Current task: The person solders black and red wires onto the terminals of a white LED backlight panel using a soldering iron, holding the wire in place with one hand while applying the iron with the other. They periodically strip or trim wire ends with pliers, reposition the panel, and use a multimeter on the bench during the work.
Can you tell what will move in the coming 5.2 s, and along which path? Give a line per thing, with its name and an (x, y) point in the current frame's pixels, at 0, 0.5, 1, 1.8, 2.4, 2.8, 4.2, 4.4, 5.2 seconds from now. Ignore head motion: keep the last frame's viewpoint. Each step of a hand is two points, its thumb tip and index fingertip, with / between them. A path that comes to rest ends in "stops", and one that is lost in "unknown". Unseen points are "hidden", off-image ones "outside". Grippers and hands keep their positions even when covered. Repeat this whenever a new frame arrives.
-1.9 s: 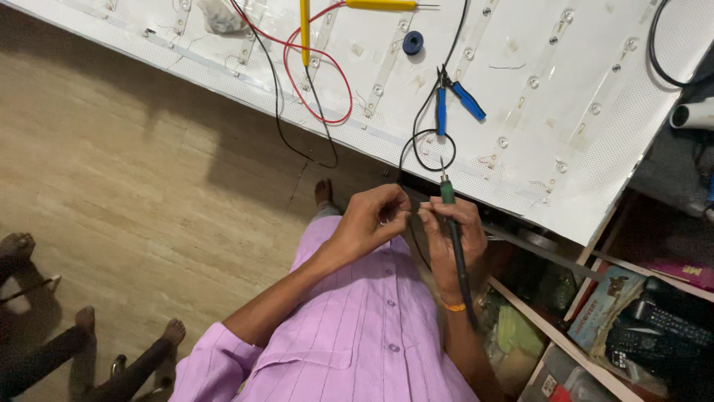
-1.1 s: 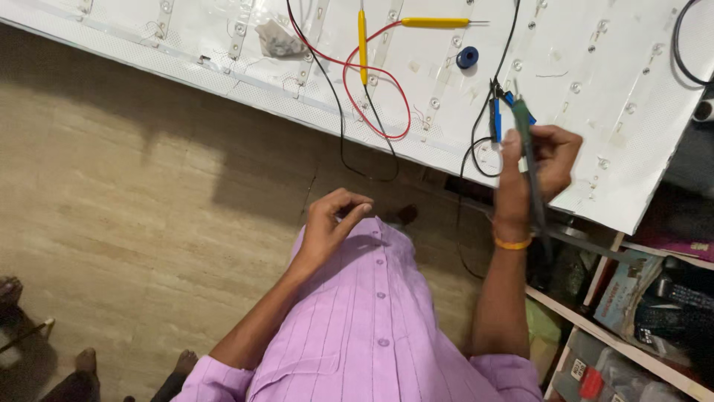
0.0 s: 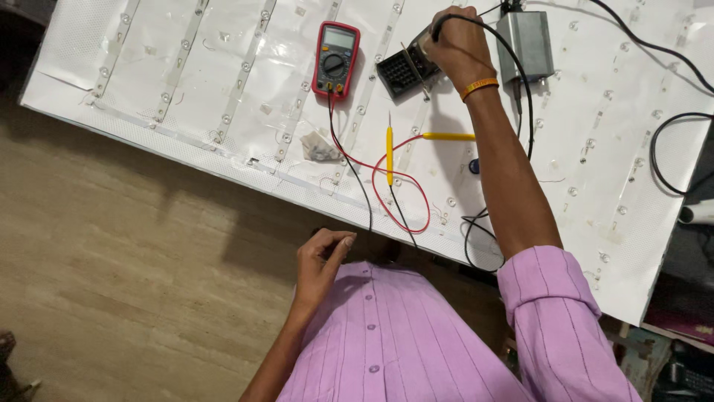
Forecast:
green and black soldering iron: (433, 36) (410, 52) (410, 52) hidden hidden hidden hidden hidden hidden
blue-handled cutting pliers: (513, 208) (513, 208) (513, 208) (561, 316) (503, 347) (495, 349) (523, 370) (520, 374) (522, 362)
short thin wire piece: hidden hidden (413, 254) (483, 302) (492, 327) (482, 330) hidden (488, 361) (486, 366)
left hand: (350, 239)/(352, 235) (329, 220)/(335, 213) (398, 262)/(403, 252) (473, 306)/(475, 301) (483, 327)/(486, 327) (475, 328)/(479, 326) (476, 354)/(479, 352) stops
right hand: (424, 32)/(429, 30) (396, 69)/(432, 41) (474, 212)/(505, 191) (570, 327)/(548, 288) (488, 351)/(503, 331) (478, 349)/(491, 333) (495, 360)/(512, 352) (490, 363)/(507, 359) (497, 368)/(510, 349)

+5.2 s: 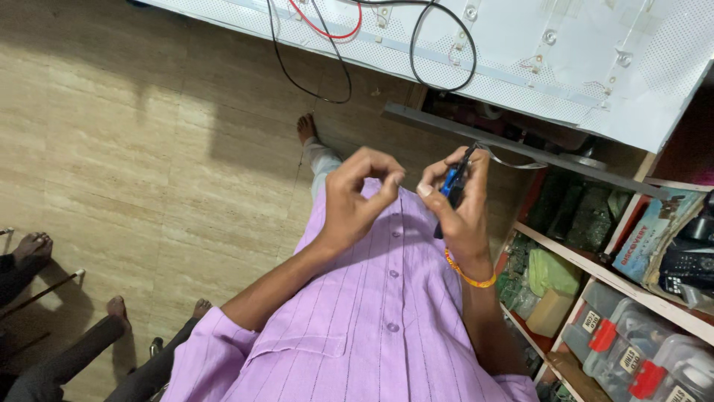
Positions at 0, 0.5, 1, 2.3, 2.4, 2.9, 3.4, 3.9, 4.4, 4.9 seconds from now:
blue-handled cutting pliers: (456, 179) (428, 198) (429, 202) (428, 207) (427, 206) (425, 211) (462, 216) (449, 208) (432, 211) (440, 212)
left hand: (397, 178)/(397, 173) (409, 172)/(417, 162) (411, 177)/(418, 169) (418, 196)/(416, 184) (418, 196)/(415, 187) (421, 203)/(411, 189) (402, 189)/(398, 177) (413, 198)/(411, 181) (410, 172)/(417, 160) (402, 160)/(410, 153)
right hand: (421, 188)/(442, 165) (412, 193)/(426, 171) (411, 194)/(427, 175) (410, 195)/(425, 176) (410, 196)/(424, 176) (405, 203)/(420, 197) (438, 195)/(456, 203) (422, 195)/(444, 192) (423, 192)/(434, 186) (443, 203)/(439, 173)

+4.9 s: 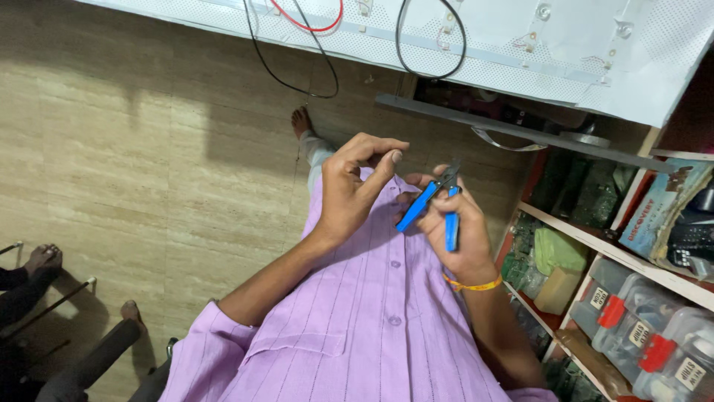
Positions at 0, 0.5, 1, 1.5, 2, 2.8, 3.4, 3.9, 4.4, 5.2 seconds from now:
blue-handled cutting pliers: (437, 203) (437, 195) (433, 194) (423, 203) (457, 210) (419, 207) (419, 208) (430, 233) (446, 209) (423, 195)
left hand: (395, 154)/(402, 146) (414, 169)/(425, 163) (415, 173)/(422, 164) (405, 187)/(400, 185) (382, 175)/(374, 172) (403, 194)/(404, 185) (404, 198)/(403, 189) (400, 200)/(392, 200) (388, 184)/(384, 178) (376, 190)/(377, 183)
right hand: (439, 194)/(434, 163) (423, 181)/(434, 162) (420, 183)/(433, 164) (405, 191)/(420, 188) (437, 189)/(456, 197) (396, 188)/(411, 181) (398, 192)/(413, 186) (410, 208)/(431, 215) (422, 194)/(436, 191) (405, 184)/(408, 176)

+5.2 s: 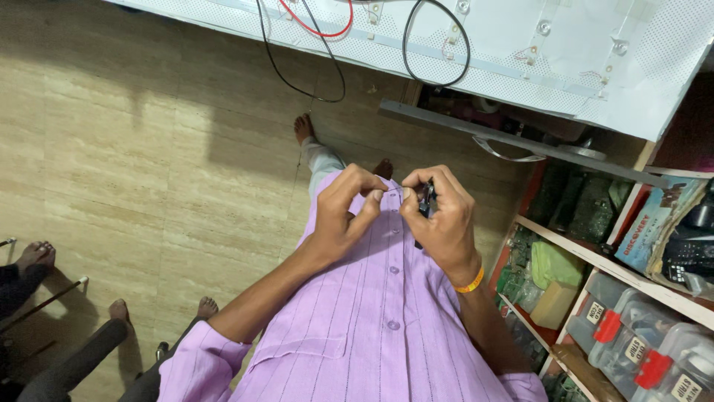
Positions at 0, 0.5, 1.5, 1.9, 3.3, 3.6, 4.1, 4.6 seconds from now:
blue-handled cutting pliers: (426, 201) (421, 193) (410, 208) (409, 214) (420, 202) (436, 133) outside outside
short thin wire piece: (394, 190) (393, 182) (392, 197) (389, 203) (352, 137) (358, 101) (368, 42) outside
left hand: (380, 195)/(381, 188) (385, 180)/(385, 175) (384, 203)/(384, 207) (384, 207)/(381, 212) (330, 136)/(330, 140) (332, 136)/(335, 143) (346, 37)/(347, 40) outside
right hand: (409, 189)/(411, 182) (403, 180)/(405, 171) (394, 197)/(402, 191) (395, 206)/(400, 200) (420, 192)/(419, 179) (447, 144)/(450, 119) outside outside

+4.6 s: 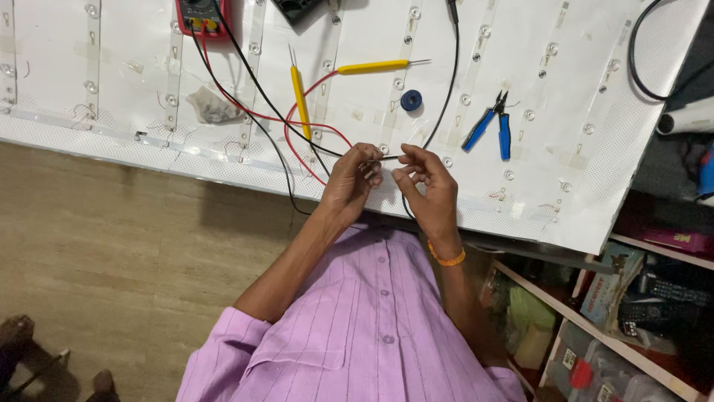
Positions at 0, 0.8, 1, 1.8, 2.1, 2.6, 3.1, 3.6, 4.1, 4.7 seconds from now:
green and black soldering iron: hidden hidden outside outside outside outside (453, 155) (429, 158) (428, 154) (417, 147)
short thin wire piece: (383, 160) (331, 153) hidden hidden hidden hidden hidden (383, 106) stops
left hand: (367, 151)/(372, 154) (327, 157)/(327, 152) (296, 167)/(299, 164) (283, 142)/(286, 140) (270, 157)/(272, 154) (278, 160)/(280, 155) (369, 118)/(369, 114) (378, 102)/(378, 99) stops
right hand: (396, 172)/(406, 146) (334, 151)/(335, 144) (303, 49)/(307, 13) outside outside (346, 10)/outside (469, 171)/(459, 147) (419, 152)/(425, 140) (416, 148)/(425, 140) (407, 143)/(414, 136)

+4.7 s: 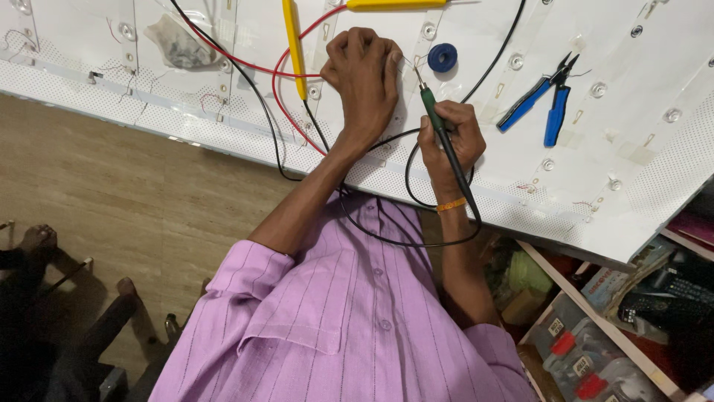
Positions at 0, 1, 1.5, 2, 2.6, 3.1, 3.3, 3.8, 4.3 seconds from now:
green and black soldering iron: (438, 125) (446, 123) (444, 117) (441, 115) (441, 114) (447, 126) (445, 120) (455, 116) (466, 119)
short thin wire piece: (406, 59) (407, 65) (408, 61) (407, 61) (406, 60) (391, 58) (383, 74) (401, 105) (411, 127)
left hand: (398, 55)/(395, 53) (399, 63)/(391, 59) (402, 61)/(393, 58) (401, 60)/(391, 58) (401, 59)/(391, 57) (381, 59)/(377, 59) (372, 77)/(371, 77) (388, 110)/(393, 109) (401, 139)/(404, 120)
right hand: (427, 116)/(438, 107) (437, 117)/(449, 113) (436, 112)/(446, 111) (433, 110)/(445, 111) (433, 108)/(444, 110) (442, 123)/(455, 117) (426, 128)/(439, 116) (410, 118)/(448, 111) (419, 123)/(456, 112)

